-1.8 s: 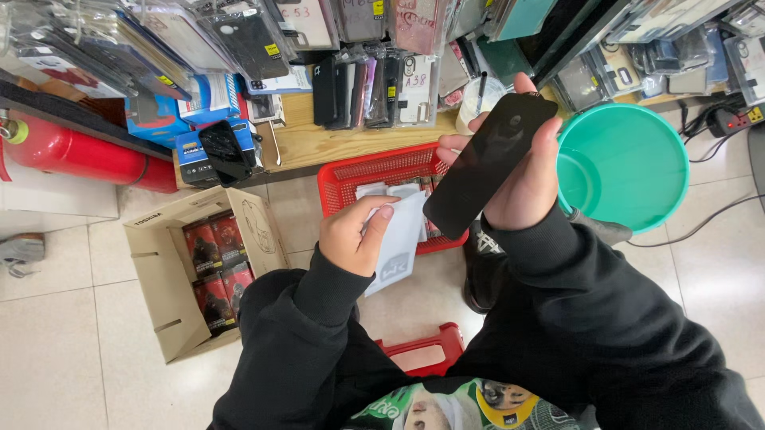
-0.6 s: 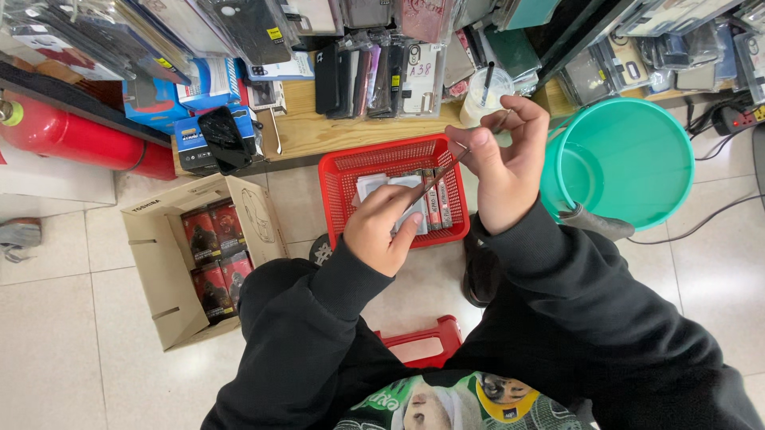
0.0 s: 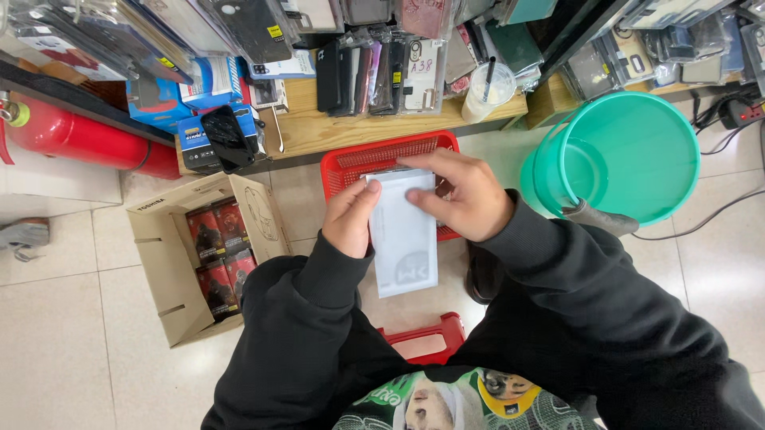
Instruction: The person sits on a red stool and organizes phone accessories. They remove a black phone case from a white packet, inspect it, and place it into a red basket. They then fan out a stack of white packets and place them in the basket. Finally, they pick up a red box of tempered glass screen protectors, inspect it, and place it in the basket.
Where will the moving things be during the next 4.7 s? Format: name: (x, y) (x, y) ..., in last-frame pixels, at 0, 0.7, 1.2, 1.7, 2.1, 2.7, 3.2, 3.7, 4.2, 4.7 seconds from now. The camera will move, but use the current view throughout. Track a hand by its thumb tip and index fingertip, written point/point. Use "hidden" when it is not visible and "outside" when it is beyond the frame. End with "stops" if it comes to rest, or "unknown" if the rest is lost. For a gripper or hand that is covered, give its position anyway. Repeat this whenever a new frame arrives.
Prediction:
white paper sleeve: (403, 233) (410, 211) (406, 219) (378, 188) (377, 191) (417, 213) (408, 219) (361, 206) (333, 112) (372, 215)
left hand: (374, 188)/(392, 182) (417, 201)/(407, 201) (417, 201)/(401, 210) (367, 161)/(362, 184) (320, 155)/(333, 160) (398, 189)/(393, 206) (394, 185)/(390, 194) (282, 135)/(304, 129) (330, 110)/(321, 101) (366, 225)/(356, 214)
right hand: (407, 192)/(402, 158) (418, 186)/(418, 155) (410, 189)/(412, 169) (388, 253)/(386, 248) (375, 253)/(377, 257) (436, 154)/(433, 189) (435, 141)/(429, 160) (376, 241)/(386, 250) (409, 201)/(406, 219) (520, 227)/(506, 226)

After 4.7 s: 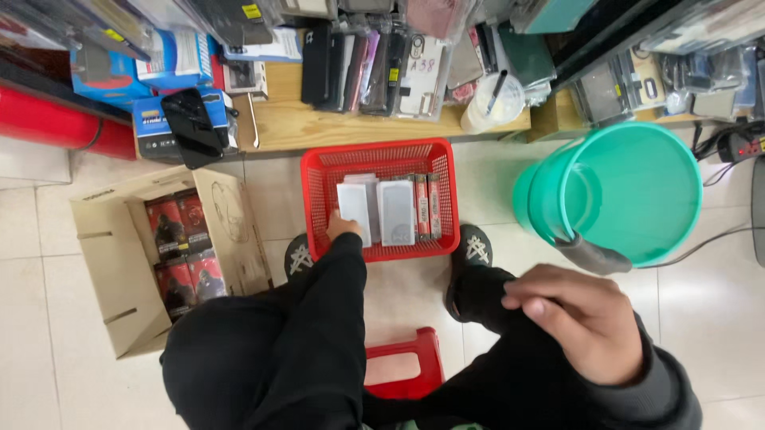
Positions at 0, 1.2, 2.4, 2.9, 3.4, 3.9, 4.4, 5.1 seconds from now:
white paper sleeve: (396, 213) (388, 208) hidden hidden hidden outside hidden hidden
black glass screen protector: hidden hidden hidden (368, 145) (360, 148) (357, 117) (475, 241) (517, 208)
left hand: (346, 224)/(336, 210) (389, 215)/(377, 219) (297, 208)/(425, 201) (323, 227)/(438, 230) (285, 236)/(437, 240) (331, 223)/(386, 203) (432, 315)/(483, 304) (421, 266)/(509, 316)
right hand: (528, 299)/(508, 290) (521, 231)/(512, 229) (366, 281)/(365, 295) (385, 287)/(378, 282) (380, 285)/(381, 306) (423, 255)/(410, 254) (539, 225)/(445, 170) (651, 123)/(542, 93)

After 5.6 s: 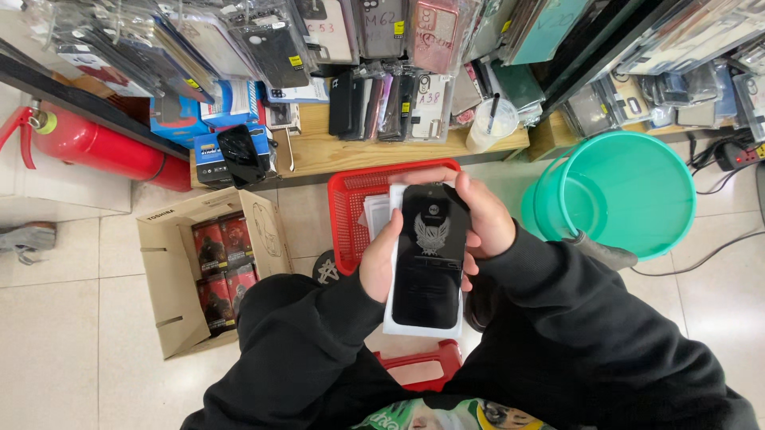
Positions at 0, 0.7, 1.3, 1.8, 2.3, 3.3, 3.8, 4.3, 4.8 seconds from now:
white paper sleeve: (394, 265) (372, 247) (335, 233) (379, 264) (362, 250) (383, 261) (346, 234) (395, 262) (372, 254)
black glass screen protector: (430, 256) (405, 236) (364, 214) (413, 260) (395, 241) (415, 256) (379, 218) (418, 264) (406, 249)
left hand: (394, 207)/(469, 237) (360, 210)/(388, 184) (316, 182)/(390, 182) (381, 218)/(447, 223) (359, 204)/(405, 188) (385, 217)/(417, 202) (334, 190)/(404, 192) (397, 227)/(416, 202) (373, 220)/(433, 217)
right hand: (463, 176)/(419, 178) (419, 277)/(389, 207) (402, 349)/(357, 294) (449, 256)/(410, 204) (440, 271)/(413, 197) (445, 248)/(416, 180) (389, 337)/(350, 294) (433, 268)/(402, 206) (443, 236)/(421, 172)

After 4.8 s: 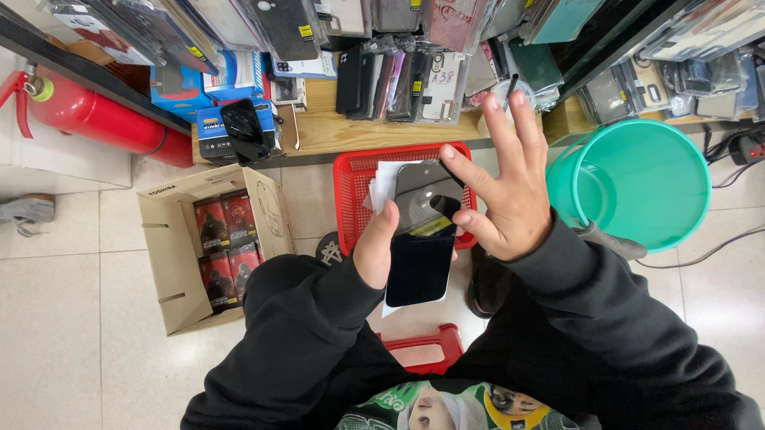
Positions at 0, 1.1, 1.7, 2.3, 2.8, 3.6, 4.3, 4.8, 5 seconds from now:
white paper sleeve: (386, 236) (331, 205) (339, 221) (332, 236) (343, 228) (371, 221) (414, 232) (396, 219) (349, 212)
black glass screen protector: (423, 233) (356, 182) (358, 185) (349, 188) (363, 193) (398, 213) (438, 248) (428, 233) (400, 226)
left hand: (389, 201)/(449, 200) (313, 148)/(369, 133) (298, 152)/(369, 124) (286, 159)/(337, 119) (308, 164)/(334, 121) (387, 195)/(387, 130) (454, 271)/(454, 180) (422, 256)/(425, 149) (355, 216)/(432, 166)
right hand: (464, 220)/(444, 152) (435, 288)/(398, 213) (418, 329)/(377, 269) (447, 304)/(410, 244) (437, 317)/(400, 258) (436, 337)/(394, 279) (479, 259)/(443, 189) (489, 198)/(474, 142) (493, 202)/(474, 146)

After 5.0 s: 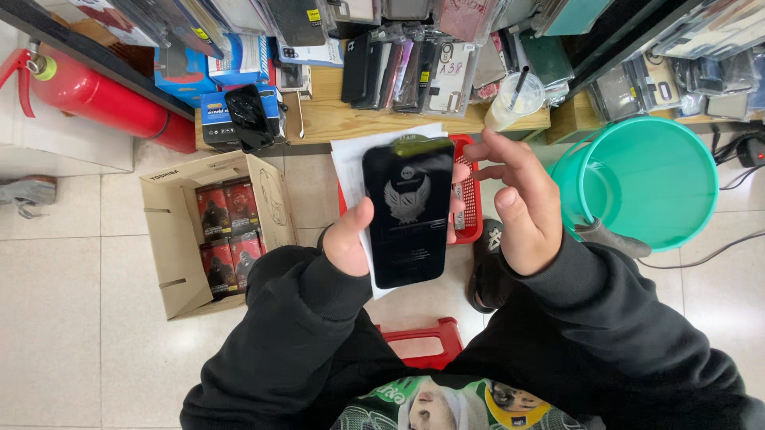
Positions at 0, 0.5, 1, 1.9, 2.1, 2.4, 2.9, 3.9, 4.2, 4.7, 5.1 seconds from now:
white paper sleeve: (357, 197) (382, 216) (416, 181) (395, 181) (401, 186) (402, 188) (407, 191) (418, 195) (419, 195) (419, 195) (426, 196)
black glass screen protector: (409, 213) (423, 211) (439, 192) (513, 189) (507, 180) (499, 177) (504, 178) (503, 184) (504, 182) (505, 182) (508, 186)
left hand: (364, 201)/(443, 153) (381, 161)/(462, 169) (441, 198)/(443, 136) (389, 155)/(391, 141) (394, 161)/(392, 144) (396, 165)/(392, 147) (399, 164)/(395, 143) (408, 169)/(409, 166) (409, 170)/(406, 176) (409, 171)/(406, 172) (419, 173)/(411, 172)
right hand: (505, 191)/(486, 134) (511, 197)/(495, 138) (455, 202)/(470, 119) (595, 138)/(505, 93) (586, 123)/(498, 89) (572, 113)/(492, 79) (581, 121)/(506, 77) (575, 134)/(498, 90) (581, 134)/(512, 85) (579, 130)/(514, 85) (578, 153)/(530, 85)

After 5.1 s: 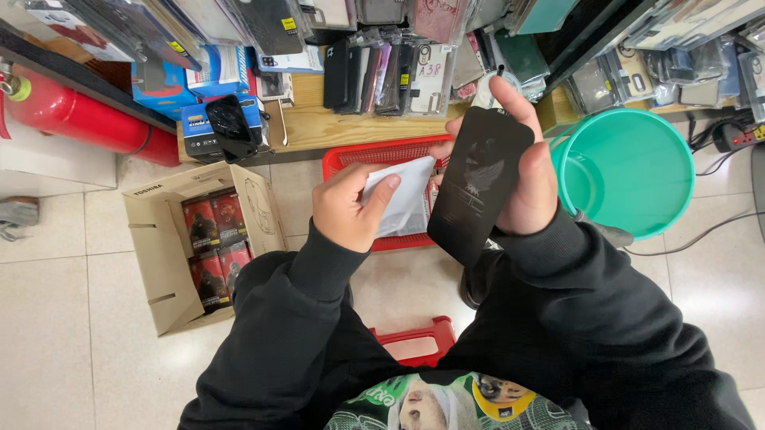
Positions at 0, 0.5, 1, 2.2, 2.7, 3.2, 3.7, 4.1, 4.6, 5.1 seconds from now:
white paper sleeve: (403, 198) (402, 203) (404, 212) (395, 192) (391, 196) (399, 206) (409, 222) (403, 219) (411, 210) (399, 199)
black glass screen protector: (479, 185) (446, 203) (480, 168) (478, 143) (470, 145) (454, 160) (432, 151) hidden hidden hidden
left hand: (394, 176)/(387, 175) (411, 192)/(412, 185) (401, 185)/(404, 181) (399, 182)/(404, 175) (403, 185)/(408, 180) (418, 193)/(424, 185) (396, 182)/(406, 186) (379, 167)/(387, 162) (420, 191)/(410, 189) (403, 170)/(392, 180)
right hand: (540, 150)/(495, 85) (485, 170)/(469, 99) (543, 116)/(510, 71) (558, 94)/(525, 84) (552, 92)/(521, 85) (507, 111)/(516, 91) (450, 145)/(449, 110) (416, 194)/(406, 154) (423, 185)/(429, 149) (408, 184)/(415, 148)

